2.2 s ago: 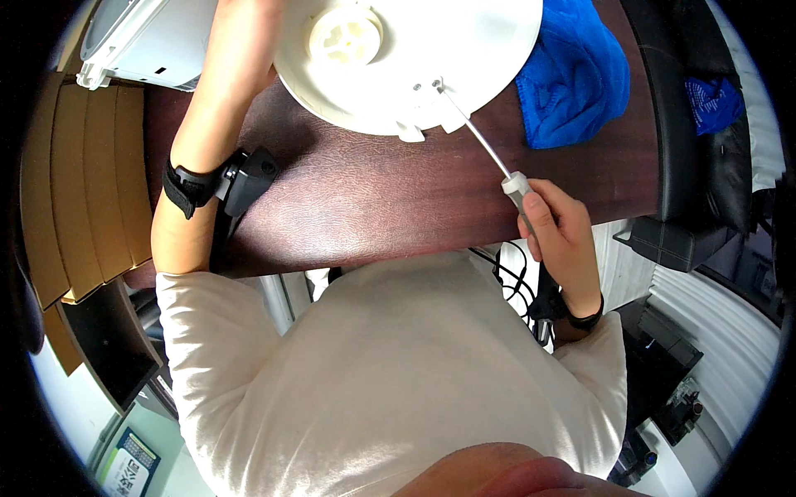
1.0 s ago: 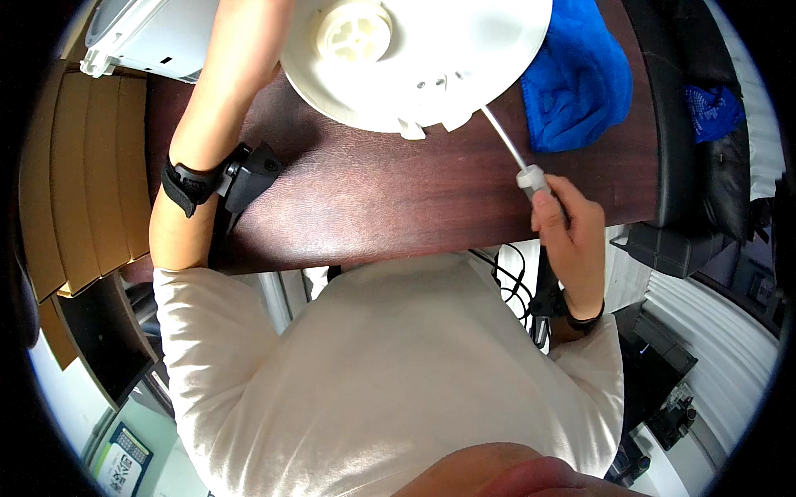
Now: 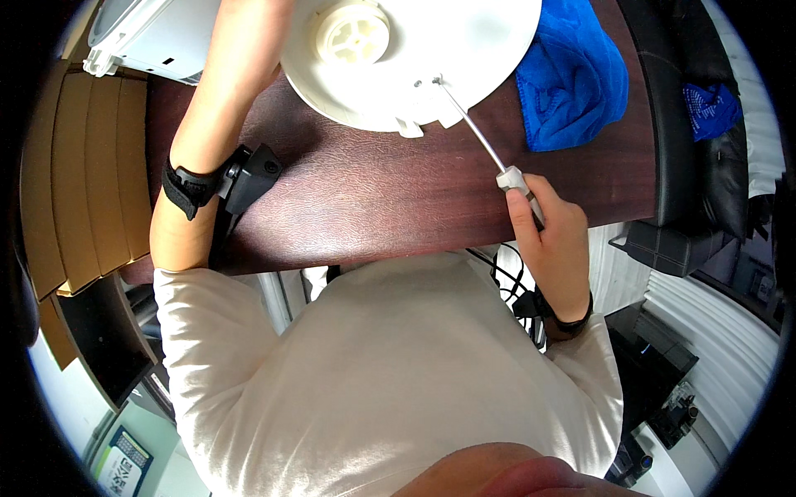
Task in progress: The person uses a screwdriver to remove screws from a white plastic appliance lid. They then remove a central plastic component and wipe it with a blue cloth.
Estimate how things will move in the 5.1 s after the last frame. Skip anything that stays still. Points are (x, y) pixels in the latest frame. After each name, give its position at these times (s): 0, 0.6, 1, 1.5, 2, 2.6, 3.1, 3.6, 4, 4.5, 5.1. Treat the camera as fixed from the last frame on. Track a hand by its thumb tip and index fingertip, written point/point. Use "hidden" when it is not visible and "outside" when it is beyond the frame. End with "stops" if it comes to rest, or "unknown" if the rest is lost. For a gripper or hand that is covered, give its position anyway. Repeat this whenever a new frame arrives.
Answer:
grey and white screwdriver: (505, 173) (540, 153) (463, 81) (461, 70) (465, 71) (463, 70) (456, 73) (453, 72) (454, 70) (455, 70) (571, 12)
white plastic appliance lid: (412, 40) (410, 38) (411, 32) (412, 30) (410, 28) (413, 26) (410, 28) (408, 26) (409, 27) (408, 25) (376, 26)
cream round plastic valve piece: (353, 35) (354, 36) (356, 39) (366, 37) (368, 40) (369, 39) (369, 40) (368, 40) (367, 39) (367, 38) (326, 42)
right hand: (514, 193)/(521, 183) (521, 173)/(518, 164) (436, 94)/(446, 102) (436, 84)/(453, 86) (440, 88)/(456, 79) (439, 86)/(458, 75) (437, 90)/(455, 74) (435, 91)/(449, 70) (437, 91)/(451, 70) (438, 88)/(451, 74) (532, 23)/(527, 29)

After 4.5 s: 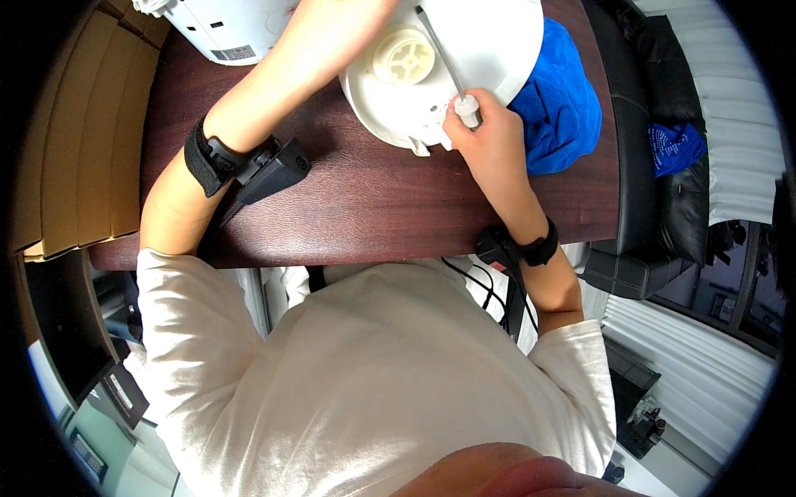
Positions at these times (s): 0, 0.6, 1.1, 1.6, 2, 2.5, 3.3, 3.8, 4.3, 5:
grey and white screwdriver: (463, 98) (568, 63) outside (560, 3) (452, 155) (440, 165) (442, 163) (442, 172) (437, 174) (440, 161)
white plastic appliance lid: (440, 53) (422, 49) (368, 39) (367, 31) (380, 32) (377, 35) (383, 37) (381, 38) (376, 39) (375, 34)
cream round plastic valve piece: (403, 57) (376, 52) (305, 48) (314, 48) (339, 32) (341, 34) (345, 33) (353, 34) (348, 34) (347, 28)
right hand: (446, 111)/(458, 101) (536, 68)/(529, 73) outside outside (451, 172)/(443, 164) (438, 180)/(440, 165) (438, 180)/(445, 151) (448, 193)/(448, 153) (454, 179)/(426, 174) (454, 169)/(442, 150)

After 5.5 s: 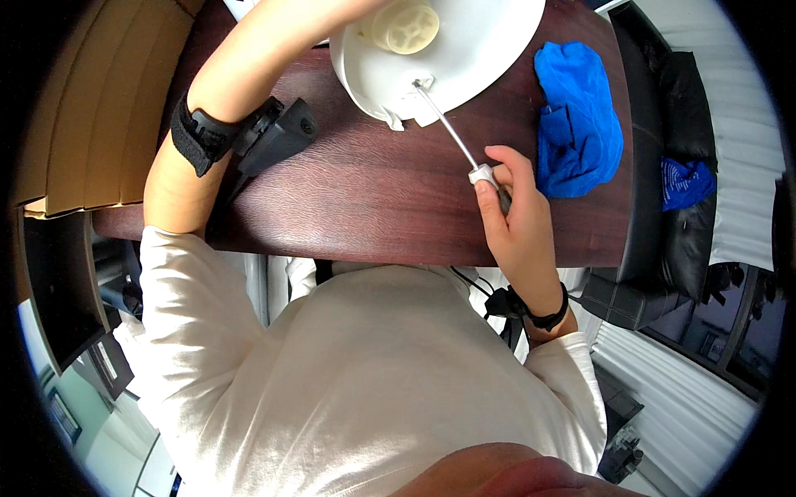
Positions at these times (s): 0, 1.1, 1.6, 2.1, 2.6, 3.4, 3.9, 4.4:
grey and white screwdriver: (478, 169) (463, 191) (482, 177) (475, 190) (465, 185) (475, 188) (468, 183) (469, 182)
right hand: (481, 184)/(492, 152) (483, 201)/(456, 188) (487, 192)/(489, 164) (493, 200)/(472, 183) (480, 195)/(459, 181) (490, 202)/(473, 182) (483, 193)/(463, 178) (480, 196)/(468, 179)

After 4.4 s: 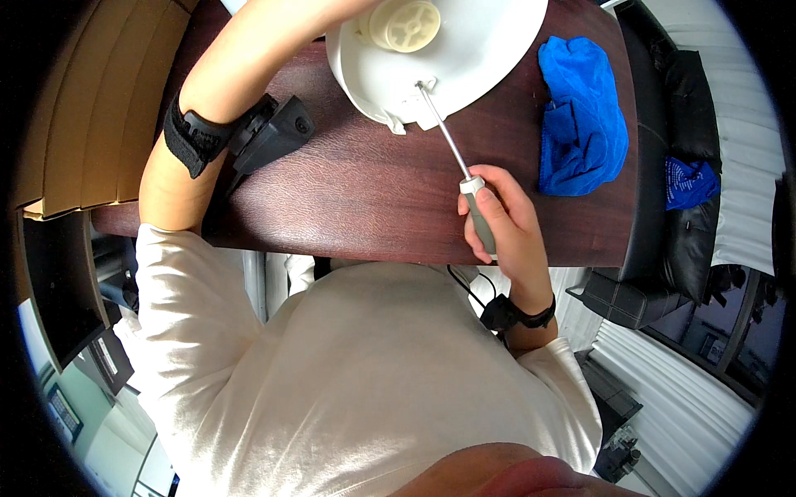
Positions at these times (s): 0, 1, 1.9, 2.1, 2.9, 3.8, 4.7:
grey and white screwdriver: (469, 179) (468, 182) (464, 184) (459, 187) (489, 177) (468, 183) (493, 135)
right hand: (480, 194)/(468, 175) (484, 192)/(462, 175) (485, 191)/(455, 181) (481, 198)/(452, 187) (497, 193)/(498, 167) (487, 188)/(463, 180) (466, 146)/(468, 156)

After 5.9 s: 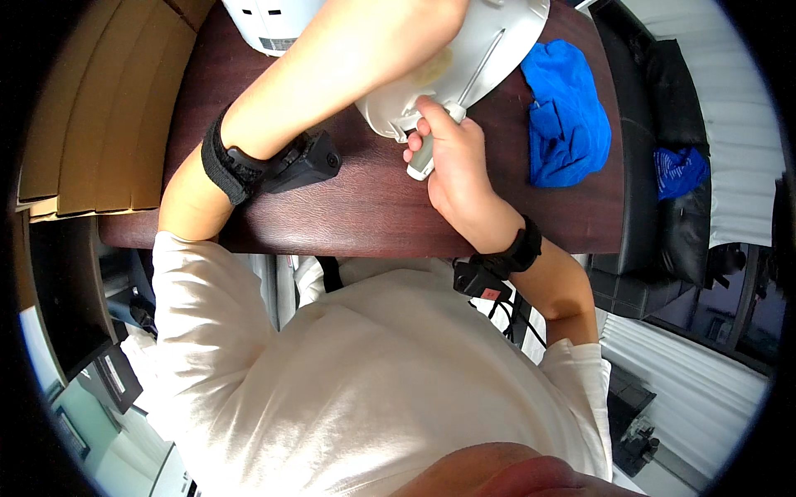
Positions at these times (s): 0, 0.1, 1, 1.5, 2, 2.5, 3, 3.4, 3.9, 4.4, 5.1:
grey and white screwdriver: (456, 109) (456, 111) (459, 110) (456, 108) (457, 108) (453, 105) (554, 104) (551, 14) (524, 4) (527, 3) (510, 9)
white plastic appliance lid: (453, 52) (452, 54) (452, 52) (452, 52) (452, 53) (449, 51) (443, 44) (422, 50) (428, 42) (437, 56) (453, 81)
cream round plastic valve piece: (432, 65) (431, 65) (431, 64) (431, 64) (429, 65) (428, 62) (406, 53) (377, 51) (379, 49) (394, 59) (413, 62)
left hand: outside outside outside outside outside outside outside outside outside outside (418, 62)/(425, 4)
right hand: (420, 97)/(419, 110) (420, 99)/(421, 112) (426, 100)/(423, 111) (420, 101)/(419, 109) (425, 97)/(420, 111) (414, 102)/(418, 107) (532, 88)/(530, 101) (526, 6)/(526, 15) outside/(500, 6) outside (494, 18)/(495, 15)

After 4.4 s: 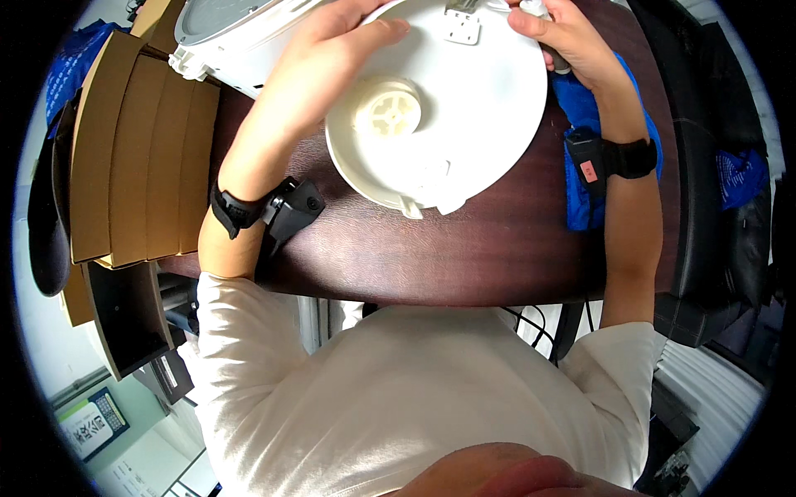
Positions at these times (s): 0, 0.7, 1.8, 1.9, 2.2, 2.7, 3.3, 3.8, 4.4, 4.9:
grey and white screwdriver: (535, 12) (525, 19) (568, 82) (564, 84) (556, 79) (551, 72) (554, 74) (553, 71) (549, 73) (547, 74)
white plastic appliance lid: (438, 99) (470, 118) (468, 131) (474, 132) (480, 132) (478, 133) (485, 131) (485, 132) (480, 131) (477, 131)
cream round plastic valve piece: (391, 112) (424, 102) (419, 115) (423, 118) (427, 117) (422, 118) (429, 112) (430, 112) (420, 110) (414, 105)
left hand: (396, 23)/(404, 7) (421, 107)/(421, 36) (403, 120)/(401, 99) (407, 120)/(407, 100) (415, 128)/(420, 102) (418, 130)/(419, 105) (424, 128)/(437, 100) (433, 132)/(438, 105) (426, 111)/(421, 102) (422, 95)/(417, 93)
right hand: (504, 13)/(495, 10) (509, 34)/(512, 28) (562, 96)/(565, 91) (560, 99)/(562, 94) (549, 92)/(555, 89) (540, 87)/(546, 84) (553, 89)/(564, 94) (550, 86)/(562, 90) (549, 88)/(557, 90) (548, 89)/(554, 90)

